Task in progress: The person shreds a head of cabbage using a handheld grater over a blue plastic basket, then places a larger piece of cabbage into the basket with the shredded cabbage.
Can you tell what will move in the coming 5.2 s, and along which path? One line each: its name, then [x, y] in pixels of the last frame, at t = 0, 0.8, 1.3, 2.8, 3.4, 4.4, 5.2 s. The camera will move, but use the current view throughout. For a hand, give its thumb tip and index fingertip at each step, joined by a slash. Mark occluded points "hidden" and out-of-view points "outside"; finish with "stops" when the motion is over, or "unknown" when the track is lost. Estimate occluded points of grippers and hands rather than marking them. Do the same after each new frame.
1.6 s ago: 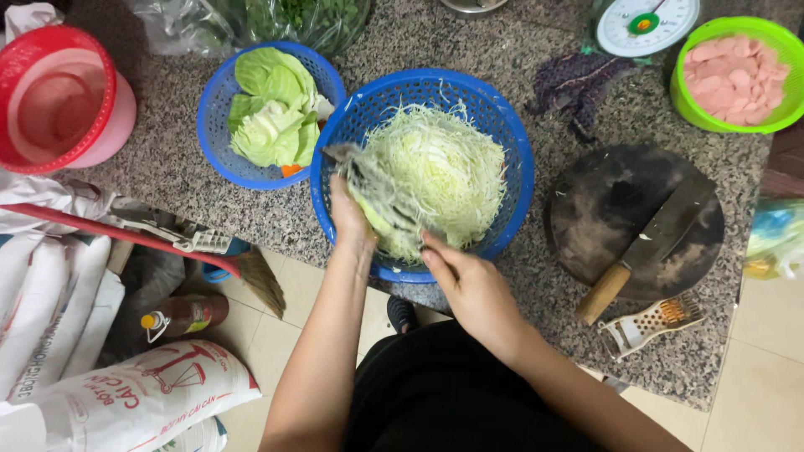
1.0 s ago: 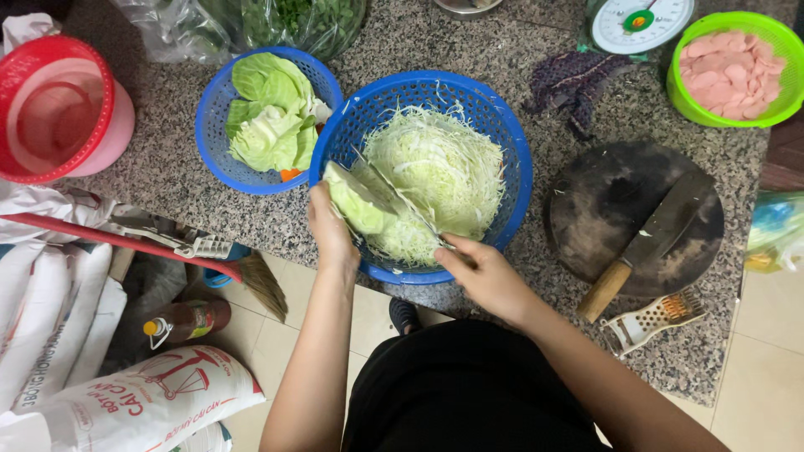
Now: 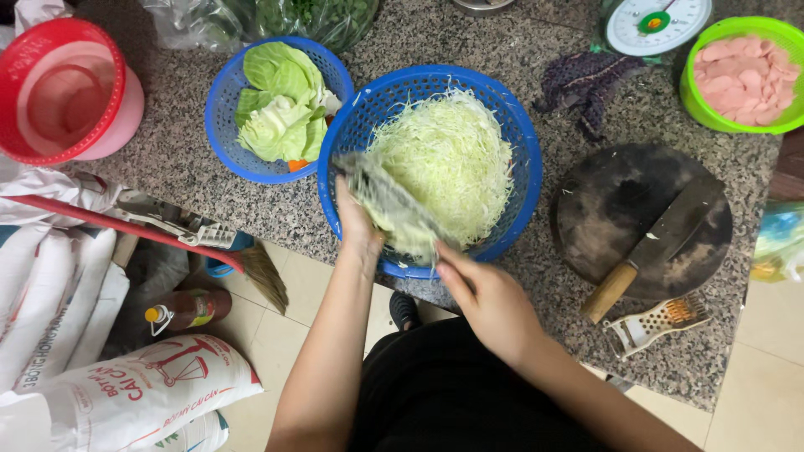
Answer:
pale green cabbage chunk: [387, 216] [404, 206] [385, 211] [388, 206] [387, 193] [382, 206] [402, 209]
wooden-handled cabbage shredder blade: [396, 203] [409, 172] [396, 202] [395, 178] [426, 173] [391, 188] [404, 175]
left hand: [341, 171]/[376, 159] [367, 176]/[389, 172] [347, 172]/[372, 162] [352, 174]/[375, 170] [349, 176]/[380, 168] [354, 178]/[387, 168] [371, 186]/[398, 181]
right hand: [443, 273]/[439, 247] [443, 230]/[440, 217] [441, 265]/[439, 245] [434, 234]/[435, 218] [462, 223]/[452, 238] [441, 259]/[439, 233] [442, 232]/[439, 211]

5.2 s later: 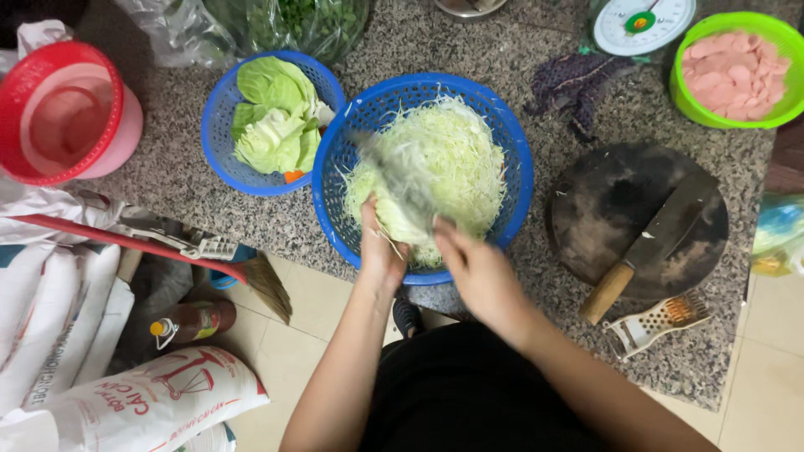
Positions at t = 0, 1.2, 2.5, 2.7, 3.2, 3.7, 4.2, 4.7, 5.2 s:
wooden-handled cabbage shredder blade: [400, 180] [418, 184] [417, 169] [390, 212] [403, 173] [406, 180] [400, 190] [400, 214] [413, 163]
left hand: [368, 190]/[395, 185] [361, 186]/[394, 176] [378, 196]/[393, 189] [360, 183]/[382, 176] [374, 194]/[391, 191] [363, 187]/[395, 179] [365, 183]/[399, 177] [362, 176]/[383, 168] [371, 190]/[407, 183]
right hand: [437, 237]/[435, 216] [455, 239]/[443, 235] [441, 216]/[441, 198] [438, 282]/[435, 255] [436, 226]/[436, 208] [446, 239]/[443, 225] [439, 254]/[440, 234] [449, 285]/[446, 257] [447, 216]/[447, 203]

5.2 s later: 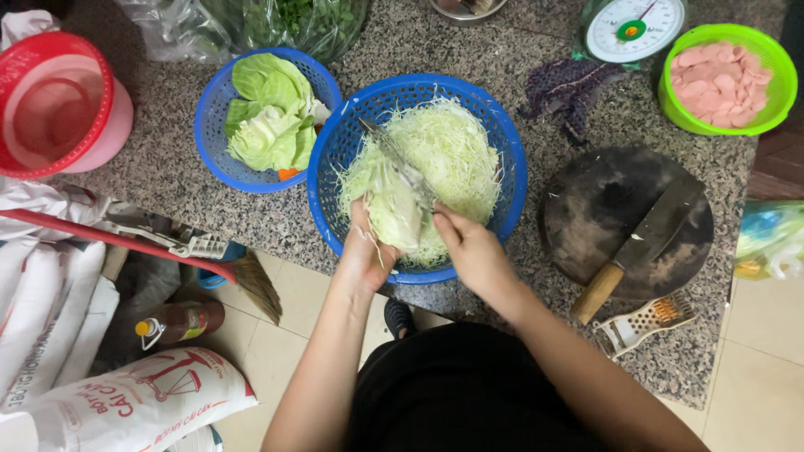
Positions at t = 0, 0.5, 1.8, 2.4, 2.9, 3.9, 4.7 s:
pale green cabbage chunk: [394, 213] [393, 218] [384, 206] [358, 181] [349, 192] [379, 227] [391, 216]
wooden-handled cabbage shredder blade: [402, 167] [390, 189] [453, 185] [460, 183] [439, 182] [380, 215] [391, 185]
left hand: [361, 194]/[397, 187] [364, 192]/[390, 183] [385, 233]/[379, 192] [336, 194]/[315, 158] [316, 186]/[332, 162] [346, 187]/[370, 176] [355, 184]/[375, 179]
right hand: [436, 219]/[437, 206] [432, 253]/[432, 231] [477, 258]/[485, 235] [474, 251]/[490, 228] [467, 272]/[475, 234] [431, 282]/[430, 255] [427, 239]/[427, 221]

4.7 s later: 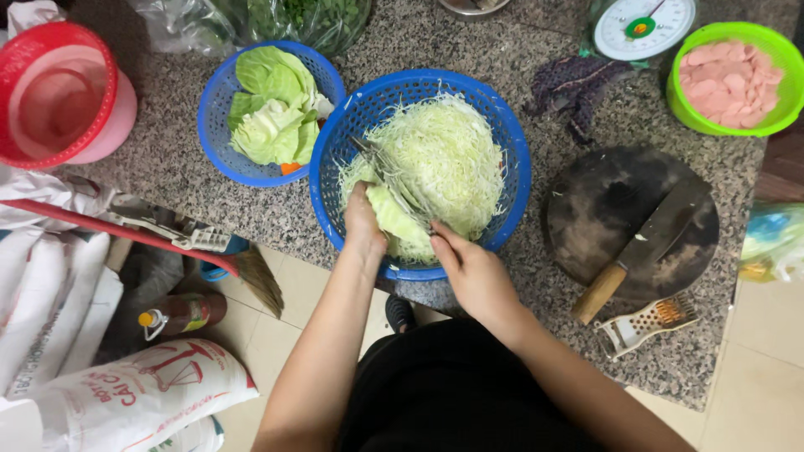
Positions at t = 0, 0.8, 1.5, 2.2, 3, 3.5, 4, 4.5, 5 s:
pale green cabbage chunk: [396, 216] [383, 230] [382, 204] [379, 233] [384, 230] [398, 223] [402, 213] [411, 213] [418, 222]
wooden-handled cabbage shredder blade: [397, 186] [384, 213] [423, 169] [372, 219] [391, 218] [394, 184] [388, 150] stops
left hand: [361, 184]/[381, 179] [348, 178]/[371, 169] [356, 179]/[386, 169] [351, 178]/[376, 167] [356, 188]/[379, 175] [365, 188]/[388, 177] [368, 187]/[391, 177] [386, 188]/[407, 186] [380, 181]/[408, 193]
right hand: [432, 241]/[433, 223] [430, 278]/[428, 251] [460, 233]/[443, 235] [430, 294]/[426, 265] [434, 274]/[430, 250] [426, 231]/[426, 211] [425, 242]/[432, 169] [408, 222]/[394, 205] [403, 203]/[397, 193]

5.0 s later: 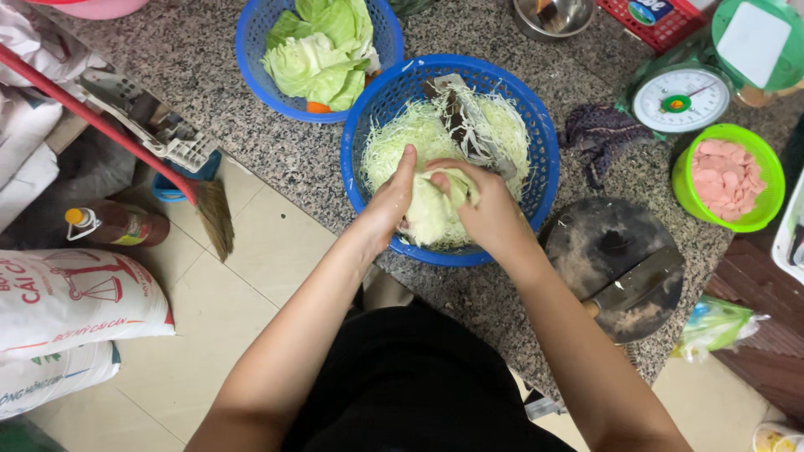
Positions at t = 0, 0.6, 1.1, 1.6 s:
pale green cabbage chunk: [435, 203] [442, 190] [420, 168] [366, 72]
left hand: [409, 148]/[424, 169] [448, 199]/[454, 169] [418, 185]/[435, 158] [356, 74]/[374, 82]
right hand: [434, 181]/[428, 168] [449, 175]/[442, 158] [413, 163]/[402, 141] [373, 56]/[367, 56]

